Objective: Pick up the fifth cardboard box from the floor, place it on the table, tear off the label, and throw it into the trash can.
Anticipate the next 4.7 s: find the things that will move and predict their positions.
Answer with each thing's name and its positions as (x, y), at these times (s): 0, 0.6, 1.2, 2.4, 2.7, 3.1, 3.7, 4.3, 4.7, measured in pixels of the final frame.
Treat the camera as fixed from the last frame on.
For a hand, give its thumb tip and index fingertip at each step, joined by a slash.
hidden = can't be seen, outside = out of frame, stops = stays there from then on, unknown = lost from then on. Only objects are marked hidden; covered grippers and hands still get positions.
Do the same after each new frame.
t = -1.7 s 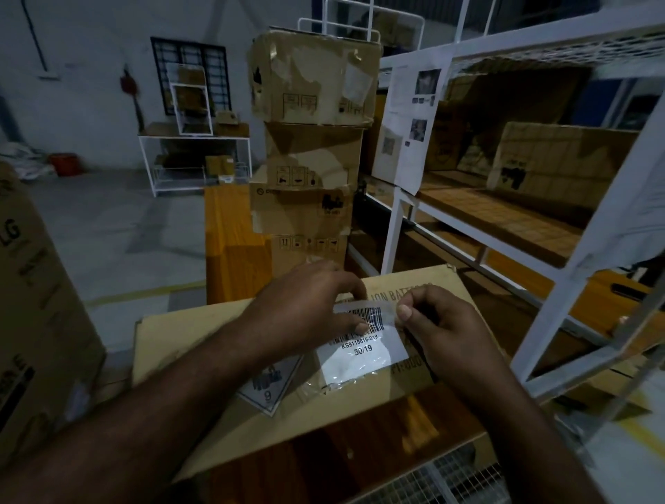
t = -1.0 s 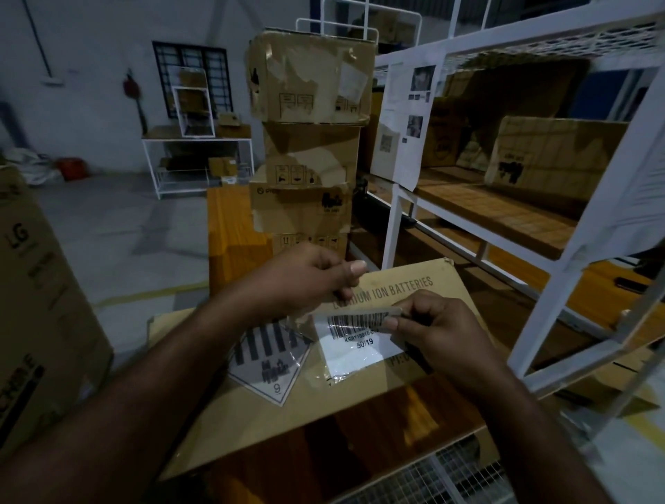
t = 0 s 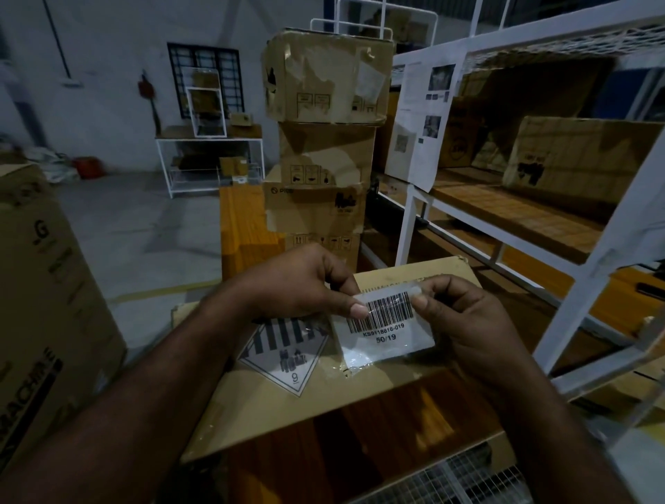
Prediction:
long lithium battery cardboard box: (330, 364) (330, 364) (330, 364) (330, 364) (330, 364) (330, 364) (327, 340) (301, 291) (303, 293)
white barcode label marked 50/19: (381, 325) (380, 300) (387, 254) (314, 176) (320, 180) (313, 178) (319, 231) (299, 274) (283, 297)
left hand: (363, 310)/(358, 308) (358, 277)/(364, 282) (344, 253)/(344, 244) (308, 198)/(298, 202) (314, 202)/(303, 206) (309, 203)/(300, 213) (313, 256)/(311, 261) (282, 288)/(284, 295) (262, 299)/(265, 309)
right hand: (420, 302)/(415, 299) (423, 284)/(416, 284) (430, 295)/(428, 288) (312, 353)/(336, 282) (306, 284)/(339, 243) (348, 339)/(349, 280) (301, 414)/(305, 342) (289, 335)/(294, 319) (290, 282)/(306, 252)

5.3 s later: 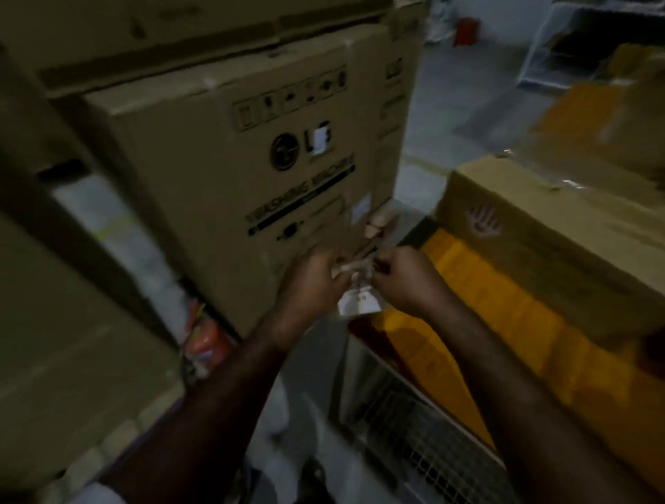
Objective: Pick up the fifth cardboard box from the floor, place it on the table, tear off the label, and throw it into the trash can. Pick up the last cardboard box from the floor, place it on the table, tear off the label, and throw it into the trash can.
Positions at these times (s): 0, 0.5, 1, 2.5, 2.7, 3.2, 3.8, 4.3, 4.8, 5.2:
white barcode label marked 50/19: (359, 291) (145, 483) outside hidden hidden hidden hidden hidden hidden hidden
left hand: (354, 273)/(349, 267) (130, 484)/(125, 485) outside unknown
right hand: (373, 273)/(374, 280) (162, 476)/(161, 477) (180, 484)/(184, 478) unknown

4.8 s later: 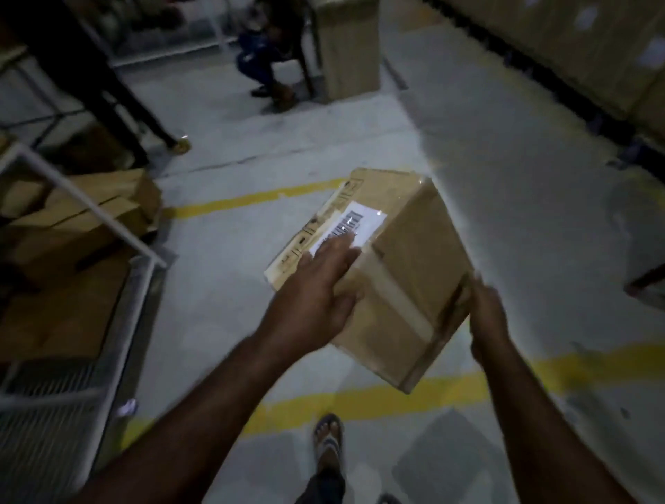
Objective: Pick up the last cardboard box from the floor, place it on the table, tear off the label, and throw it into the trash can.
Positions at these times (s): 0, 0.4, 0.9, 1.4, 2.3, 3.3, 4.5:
small taped cardboard box: (376, 272) (18, 374) outside hidden hidden hidden hidden
white barcode label marked 50/4: (348, 229) outside hidden hidden outside outside hidden
left hand: (359, 290)/(354, 239) outside unknown
right hand: (473, 269)/(462, 283) (140, 291)/(151, 311) outside unknown

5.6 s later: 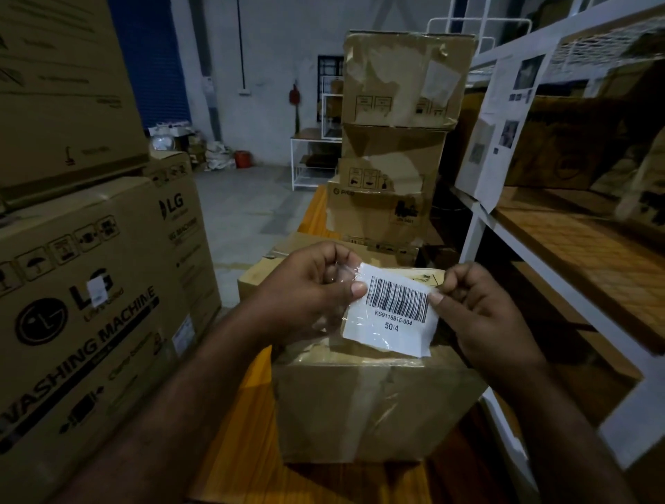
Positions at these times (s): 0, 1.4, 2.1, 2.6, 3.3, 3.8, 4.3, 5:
white barcode label marked 50/4: (392, 311) (387, 154) (389, 290) (386, 241) (341, 218) (344, 221) (343, 224) (341, 226)
left hand: (361, 288)/(359, 273) (365, 149)/(357, 97) (341, 280)/(355, 278) (347, 218)/(338, 213) (319, 231)/(321, 215) (328, 229)/(324, 214) (331, 232)/(326, 218) (327, 236)/(324, 219)
right hand: (431, 293)/(440, 293) (455, 297)/(460, 307) (435, 286)/(418, 275) (424, 288)/(436, 258) (291, 341)/(330, 285) (328, 305)/(367, 271) (356, 310)/(393, 283) (363, 365)/(392, 319)

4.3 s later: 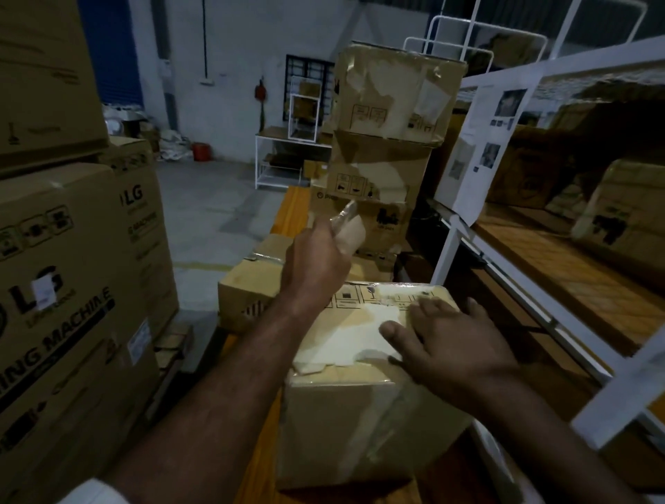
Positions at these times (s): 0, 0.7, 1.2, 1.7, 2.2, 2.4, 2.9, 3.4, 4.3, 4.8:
small taped cardboard box: (372, 379) (372, 379) (372, 379) (372, 379) (372, 386) (357, 345) (317, 259) (319, 263) (288, 289) hidden
white barcode label marked 50/4: (350, 232) (350, 234) (349, 232) (351, 235) (290, 249) (247, 186) (243, 185) (292, 226) outside outside
left hand: (339, 239)/(333, 225) (336, 243)/(332, 226) (336, 240)/(331, 226) (337, 244)/(337, 229) (269, 256)/(271, 248) (227, 202)/(225, 196) (230, 202)/(225, 193) (276, 238)/(277, 233) outside unknown
right hand: (390, 320)/(400, 291) (409, 374)/(406, 326) (290, 417)/(318, 332) (393, 421)/(375, 384) (451, 343)/(453, 348) (452, 305)/(448, 307) (375, 287)/(393, 267) (339, 287)/(337, 296) outside outside

